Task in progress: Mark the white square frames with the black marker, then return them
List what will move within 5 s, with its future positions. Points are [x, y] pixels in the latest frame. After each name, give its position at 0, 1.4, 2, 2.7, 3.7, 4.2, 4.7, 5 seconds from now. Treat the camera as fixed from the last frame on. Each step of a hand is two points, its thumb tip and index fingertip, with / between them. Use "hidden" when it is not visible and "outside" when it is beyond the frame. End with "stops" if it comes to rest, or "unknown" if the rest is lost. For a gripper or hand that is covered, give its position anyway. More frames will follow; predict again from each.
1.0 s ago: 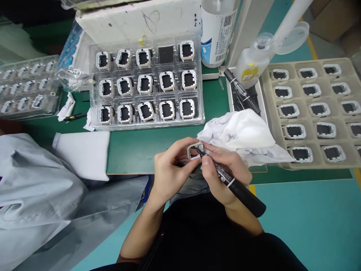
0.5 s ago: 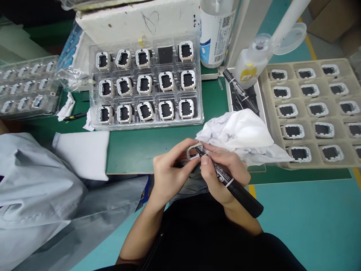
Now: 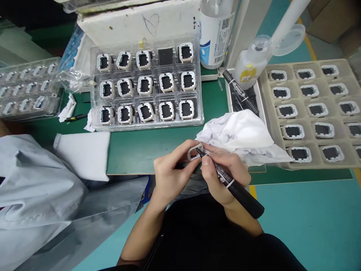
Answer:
black marker: [232, 185] [227, 191] [228, 188] [230, 186] [230, 185] [231, 185] [233, 186] [234, 190]
left hand: [199, 156]/[197, 144] [200, 158]/[198, 145] [199, 158]/[197, 146] [200, 159]/[196, 146] [202, 159]/[197, 145] [203, 160]/[197, 146] [206, 165]/[198, 144] [206, 165]/[198, 142]
right hand: [203, 158]/[205, 159] [202, 157]/[199, 163] [202, 157]/[200, 164] [201, 157]/[201, 165] [204, 157]/[202, 162] [203, 157]/[202, 162] [205, 158]/[206, 164] [207, 162]/[208, 168]

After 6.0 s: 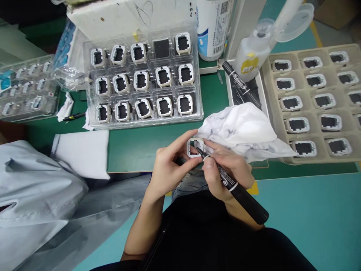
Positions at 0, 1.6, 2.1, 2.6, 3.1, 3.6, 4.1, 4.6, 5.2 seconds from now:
black marker: [234, 187] [236, 179] [244, 181] [250, 187] [246, 185] [246, 185] [245, 184] [244, 185] [226, 178]
white square frame: [196, 148] [198, 148] [198, 147] [160, 101] [161, 51] [160, 51] stops
white square frame: [183, 43] [183, 43] [183, 43] [183, 43] [183, 43] [183, 43] [173, 33] [186, 148] [189, 148]
left hand: [204, 158]/[198, 131] [205, 157]/[198, 133] [207, 156]/[198, 135] [178, 107]/[164, 95] [159, 45]/[157, 33] [183, 60]/[179, 44] [178, 58]/[165, 30] [189, 156]/[178, 147] [193, 155]/[192, 141]
right hand: [204, 159]/[206, 163] [208, 152]/[211, 156] [214, 154]/[220, 156] [224, 159]/[231, 163] [222, 156]/[227, 160] [223, 156]/[226, 162] [222, 155]/[226, 161] [215, 157]/[221, 161] [195, 153]/[197, 160]

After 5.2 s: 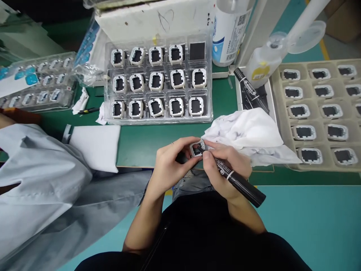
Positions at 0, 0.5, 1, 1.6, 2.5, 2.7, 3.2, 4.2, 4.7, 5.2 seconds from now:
black marker: [234, 178] [232, 177] [232, 176] [220, 185] [224, 183] [225, 181] [225, 181] [233, 177] [232, 187] [229, 186]
white square frame: [197, 148] [197, 148] [198, 149] [198, 148] [197, 149] [197, 149] [197, 149] [196, 148] [190, 147] [191, 146]
left hand: [200, 155]/[201, 141] [201, 155]/[201, 142] [201, 156]/[202, 142] [198, 155]/[203, 143] [200, 155]/[201, 143] [200, 156]/[201, 143] [200, 156]/[201, 143] [203, 157]/[200, 140] [198, 159]/[194, 142] [199, 156]/[194, 138]
right hand: [205, 152]/[207, 159] [203, 151]/[202, 157] [202, 151]/[203, 157] [201, 153]/[196, 160] [199, 153]/[197, 162] [203, 151]/[198, 157] [202, 151]/[200, 157] [204, 151]/[204, 157] [203, 166]/[202, 172] [200, 163]/[199, 170]

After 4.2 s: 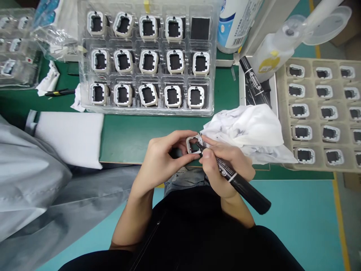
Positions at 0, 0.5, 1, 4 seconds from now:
black marker: [235, 179] [235, 191] [232, 190] [249, 183]
white square frame: [195, 145] [189, 144] [189, 143] [206, 17]
left hand: [200, 155]/[198, 136] [197, 157]/[192, 138] [198, 154]/[192, 134] [145, 123]/[146, 117]
right hand: [204, 149]/[204, 156] [203, 166]/[203, 174] [200, 163]/[200, 171] [224, 158]/[231, 153]

